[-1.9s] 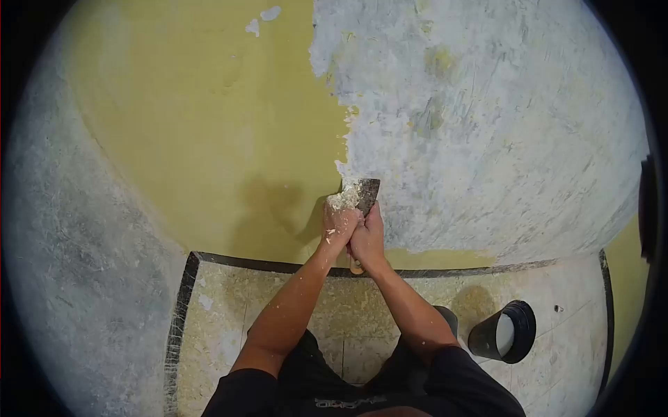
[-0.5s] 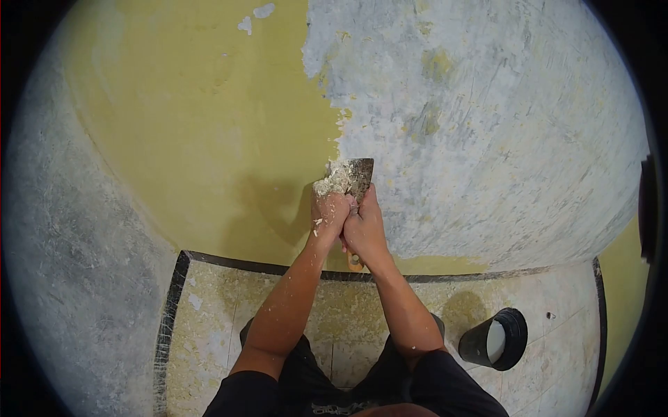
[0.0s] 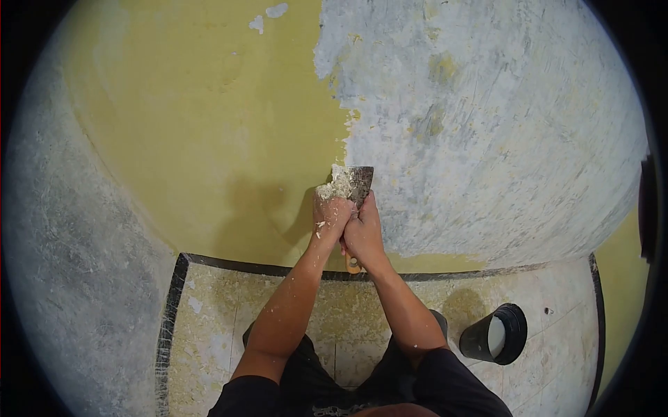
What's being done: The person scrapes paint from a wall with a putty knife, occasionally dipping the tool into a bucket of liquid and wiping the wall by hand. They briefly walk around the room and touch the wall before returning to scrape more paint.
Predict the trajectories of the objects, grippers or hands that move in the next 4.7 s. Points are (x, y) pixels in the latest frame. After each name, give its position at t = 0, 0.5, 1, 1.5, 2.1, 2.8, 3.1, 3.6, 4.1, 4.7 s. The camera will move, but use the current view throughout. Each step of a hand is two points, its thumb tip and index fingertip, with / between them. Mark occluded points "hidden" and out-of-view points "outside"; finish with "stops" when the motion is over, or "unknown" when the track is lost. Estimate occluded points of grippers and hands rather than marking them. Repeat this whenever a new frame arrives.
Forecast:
putty knife with wooden handle: (356, 205) (353, 203) (355, 208) (353, 203) (353, 197) (356, 178) (354, 185) (354, 183) (354, 225) (391, 246)
left hand: (351, 203)/(347, 208) (350, 202)/(343, 206) (351, 198)/(345, 201) (348, 201)/(341, 201) (345, 186)/(338, 190) (348, 172)/(341, 173) (347, 172)/(340, 170) (353, 173)/(341, 169) (347, 216)/(351, 217) (341, 231)/(340, 220)
right hand: (348, 205)/(351, 198) (347, 203)/(348, 197) (349, 205)/(351, 197) (346, 197)/(347, 188) (345, 191)/(347, 185) (346, 173)/(350, 163) (346, 178)/(350, 172) (345, 182)/(350, 174) (347, 229)/(353, 219) (389, 255)/(389, 240)

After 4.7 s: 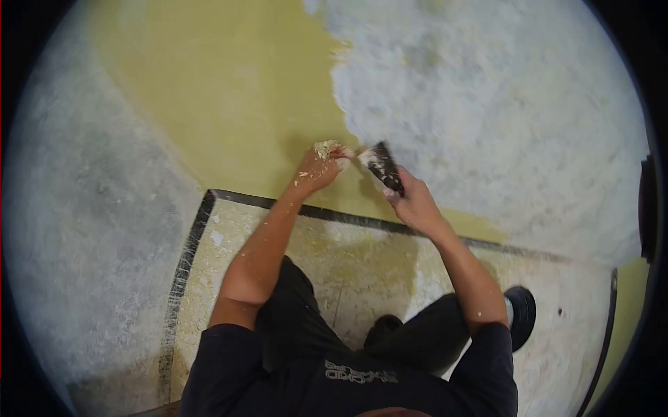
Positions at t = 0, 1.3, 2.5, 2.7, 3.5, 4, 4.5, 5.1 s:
putty knife with wooden handle: (390, 181) (494, 323) (491, 309) (501, 314) (492, 309) (484, 317) (504, 303) (415, 177)
black plastic bucket: (517, 319) (514, 319) (484, 299) stops
left hand: (344, 162)/(346, 152) (488, 313)/(482, 310) (483, 283)/(492, 273) (468, 296)/(468, 297) (468, 303)/(472, 298) (464, 311)/(463, 309) (475, 288)/(488, 271) (414, 152)/(408, 151)
right hand: (387, 190)/(389, 175) (490, 316)/(490, 315) (489, 306)/(493, 295) (500, 316)/(506, 305) (490, 301)/(488, 304) (470, 314)/(471, 313) (500, 296)/(507, 288) (399, 165)/(401, 160)

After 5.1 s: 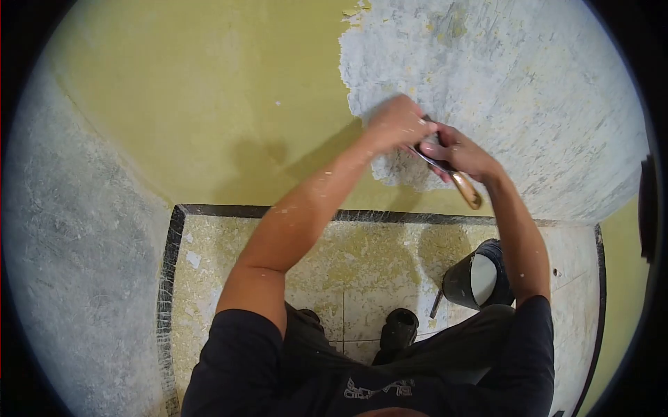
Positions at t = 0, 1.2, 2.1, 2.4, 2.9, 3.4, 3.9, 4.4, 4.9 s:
putty knife with wooden handle: (435, 158) (371, 82) (374, 68) (371, 57) (372, 68) (370, 62) (364, 64) (381, 79) (390, 61)
left hand: (430, 131)/(420, 131) (365, 46)/(365, 79) (365, 25)/(370, 54) (361, 14)/(366, 44) (365, 28)/(363, 62) (359, 22)/(362, 54) (357, 23)/(357, 54) (375, 37)/(372, 71) (383, 19)/(383, 53)
right hand: (421, 145)/(417, 141) (366, 59)/(364, 54) (374, 44)/(379, 40) (372, 37)/(377, 31) (373, 52)/(378, 46) (370, 46)/(375, 39) (367, 51)/(372, 44) (380, 64)/(384, 55) (387, 43)/(394, 34)

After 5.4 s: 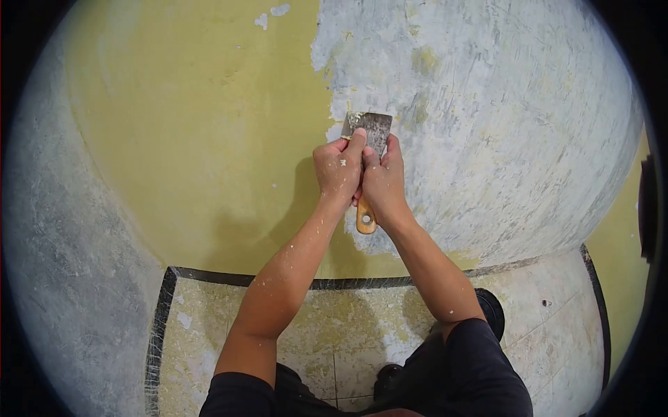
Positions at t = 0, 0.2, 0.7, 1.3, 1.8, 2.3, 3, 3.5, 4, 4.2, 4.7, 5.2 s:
putty knife with wooden handle: (366, 163) (364, 150) (355, 169) (340, 159) (334, 145) (337, 156) (337, 160) (354, 133) (361, 139) (359, 173) (351, 201) (350, 169)
left hand: (363, 130)/(362, 156) (359, 116)/(360, 143) (348, 136)/(348, 161) (333, 127)/(329, 157) (327, 111)/(327, 142) (334, 121)/(331, 149) (331, 128)/(328, 159) (349, 100)/(349, 134) (356, 100)/(352, 132) (354, 141)/(351, 173) (341, 172)/(340, 195) (340, 137)/(342, 156)
right hand: (368, 150)/(371, 140) (367, 140)/(370, 130) (355, 156)/(360, 144) (339, 146)/(344, 134) (330, 133)/(335, 123) (335, 141)/(341, 134) (334, 147)/(335, 142) (353, 122)/(355, 117) (361, 122)/(360, 120) (358, 162)/(359, 155) (348, 204)/(347, 197) (348, 165)/(352, 154)

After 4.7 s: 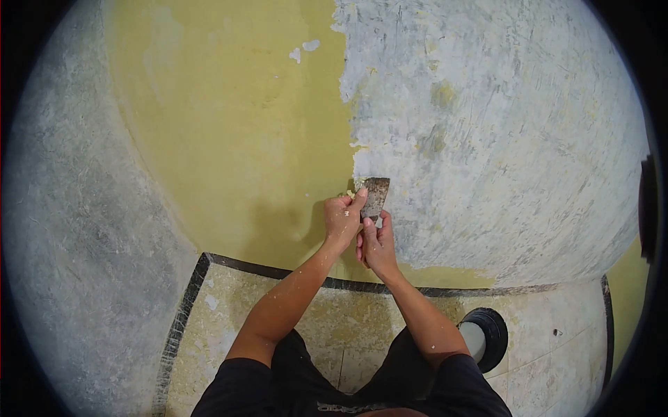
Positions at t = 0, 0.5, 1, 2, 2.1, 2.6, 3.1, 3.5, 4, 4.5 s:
putty knife with wooden handle: (371, 217) (370, 190) (369, 197) (371, 196) (371, 190) (375, 197) (376, 195) (373, 190) (367, 203) (451, 251)
left hand: (364, 191)/(361, 210) (364, 161)/(366, 177) (365, 165)/(364, 180) (365, 164)/(364, 184) (366, 157)/(365, 178) (371, 163)/(365, 188) (372, 161)/(365, 184) (370, 157)/(364, 180) (361, 172)/(356, 189) (348, 265)/(342, 261)
right hand: (367, 219)/(368, 213) (368, 187)/(374, 176) (366, 194)/(371, 186) (370, 195)/(372, 184) (368, 189)/(369, 180) (374, 196)/(377, 185) (375, 192)/(375, 185) (372, 187)/(371, 180) (364, 200)/(363, 192) (448, 255)/(443, 260)

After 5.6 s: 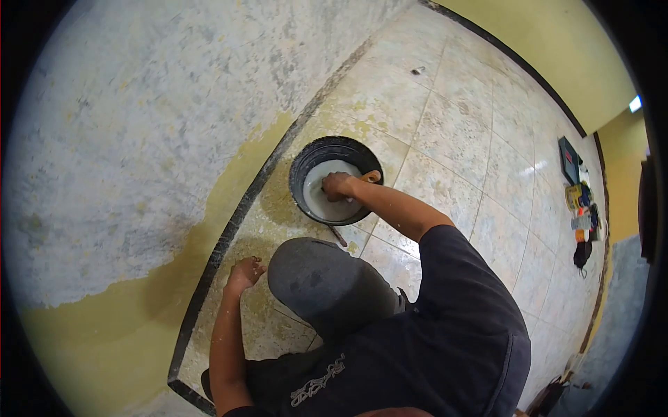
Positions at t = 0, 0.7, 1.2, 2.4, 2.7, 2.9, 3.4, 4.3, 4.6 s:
putty knife with wooden handle: (342, 185) (361, 176) (373, 180) (335, 196) (353, 173) (327, 185) (334, 207) (351, 180) (349, 181)
left hand: (263, 271)/(259, 262) (305, 218)/(302, 213) (327, 187)/(330, 181) (330, 203)/(327, 201) (333, 203)/(329, 202) (335, 204)/(331, 202) (336, 201)/(332, 199) (344, 181)/(340, 182) (326, 181)/(326, 178)
right hand: (334, 199)/(332, 195) (349, 185)/(346, 181) (362, 181)/(357, 174) (336, 208)/(312, 182) (347, 178)/(335, 163) (333, 183)/(323, 168) (337, 214)/(310, 194) (350, 185)/(352, 183) (344, 180)/(343, 173)

